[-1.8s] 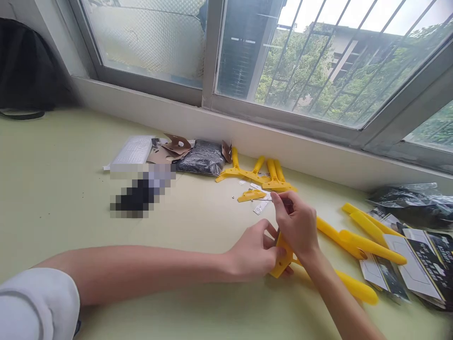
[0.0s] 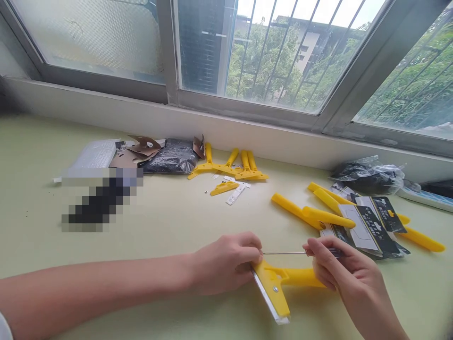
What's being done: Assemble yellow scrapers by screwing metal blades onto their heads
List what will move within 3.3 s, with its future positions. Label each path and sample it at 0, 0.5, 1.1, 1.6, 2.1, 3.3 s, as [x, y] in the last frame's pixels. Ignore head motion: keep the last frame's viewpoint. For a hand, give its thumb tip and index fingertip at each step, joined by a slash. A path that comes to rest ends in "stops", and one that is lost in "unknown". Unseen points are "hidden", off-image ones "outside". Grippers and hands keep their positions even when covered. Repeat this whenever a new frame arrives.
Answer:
yellow long-handled scraper: [289, 278] [288, 264] [279, 244] [280, 244] [280, 249] [236, 259]
thin screwdriver: [306, 252] [267, 189] [237, 180] [247, 174] [301, 215] [233, 215]
left hand: [253, 271]/[256, 276] [257, 260]/[261, 263] [258, 255]/[252, 263] [258, 251]/[253, 260] [258, 228]/[253, 238] [228, 290]/[239, 304]
right hand: [312, 242]/[310, 252] [275, 194]/[270, 193] [237, 179]/[235, 183] [247, 174]/[245, 178] [315, 221]/[308, 213] [240, 223]/[233, 219]

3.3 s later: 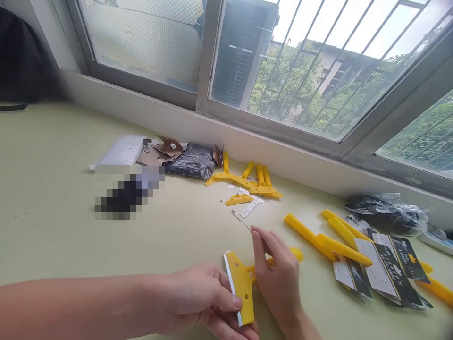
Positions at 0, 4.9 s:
yellow long-handled scraper: [253, 274] [279, 251]
left hand: [245, 304]/[253, 320] [245, 272]/[247, 272]

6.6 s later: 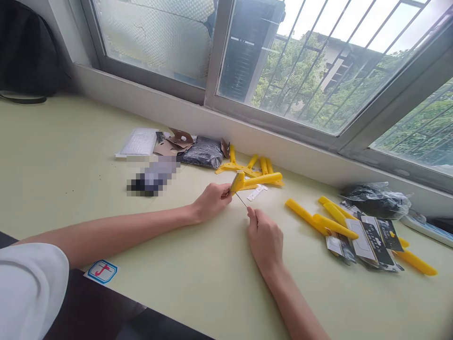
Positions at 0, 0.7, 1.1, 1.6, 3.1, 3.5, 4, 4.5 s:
right hand: [251, 211]/[250, 223] [250, 212]/[249, 212] [252, 211]/[248, 218] [252, 210]/[249, 221] [249, 214]/[249, 218] [251, 212]/[252, 219] [252, 210]/[251, 224] [255, 207]/[250, 221]

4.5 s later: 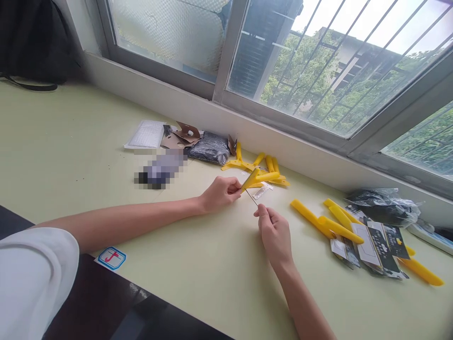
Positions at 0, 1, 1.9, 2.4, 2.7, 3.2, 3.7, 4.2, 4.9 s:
yellow long-handled scraper: [260, 178] [265, 180] [266, 186] [267, 186] [267, 185] [275, 183] [275, 221] [289, 208] [340, 221]
thin screwdriver: [258, 205] [257, 204] [259, 207] [259, 209] [258, 208] [260, 208] [289, 220] [295, 234] [394, 244]
folded cardboard packaging card: [232, 145] [232, 145] [232, 145] [232, 145] [232, 145] [232, 145] [232, 145] [232, 145] [256, 138]
left hand: [245, 194]/[241, 195] [249, 199]/[243, 197] [251, 204]/[246, 204] [250, 206]/[248, 207] [248, 205]/[246, 206] [249, 204]/[246, 204] [246, 215]/[248, 218] [247, 176]/[248, 174] [246, 153]/[247, 153]
right hand: [261, 204]/[255, 218] [257, 208]/[256, 217] [261, 208]/[258, 219] [263, 207]/[258, 215] [257, 211]/[259, 219] [263, 209]/[253, 213] [290, 221]/[285, 203] [287, 216]/[286, 202] [387, 222]/[373, 228]

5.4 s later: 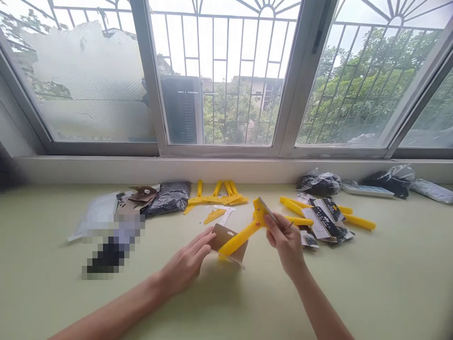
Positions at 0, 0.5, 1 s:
yellow long-handled scraper: [245, 233] [212, 257] [234, 247]
thin screwdriver: [287, 228] [251, 230] hidden
folded cardboard packaging card: [230, 244] [244, 238] [245, 225]
left hand: [199, 253]/[214, 256] [228, 220]/[233, 223] [230, 254]/[236, 247]
right hand: [265, 216]/[265, 223] [243, 222]/[244, 245] [245, 231]/[247, 232]

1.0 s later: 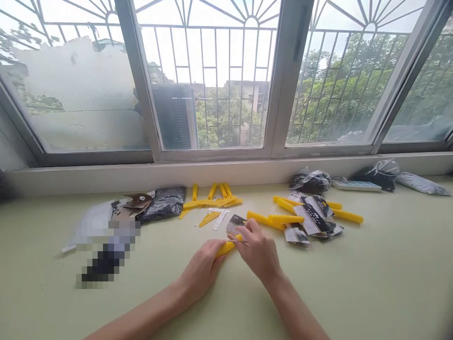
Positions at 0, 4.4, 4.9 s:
yellow long-handled scraper: [226, 248] [255, 241] [275, 245]
folded cardboard packaging card: [237, 227] [273, 238] [289, 236]

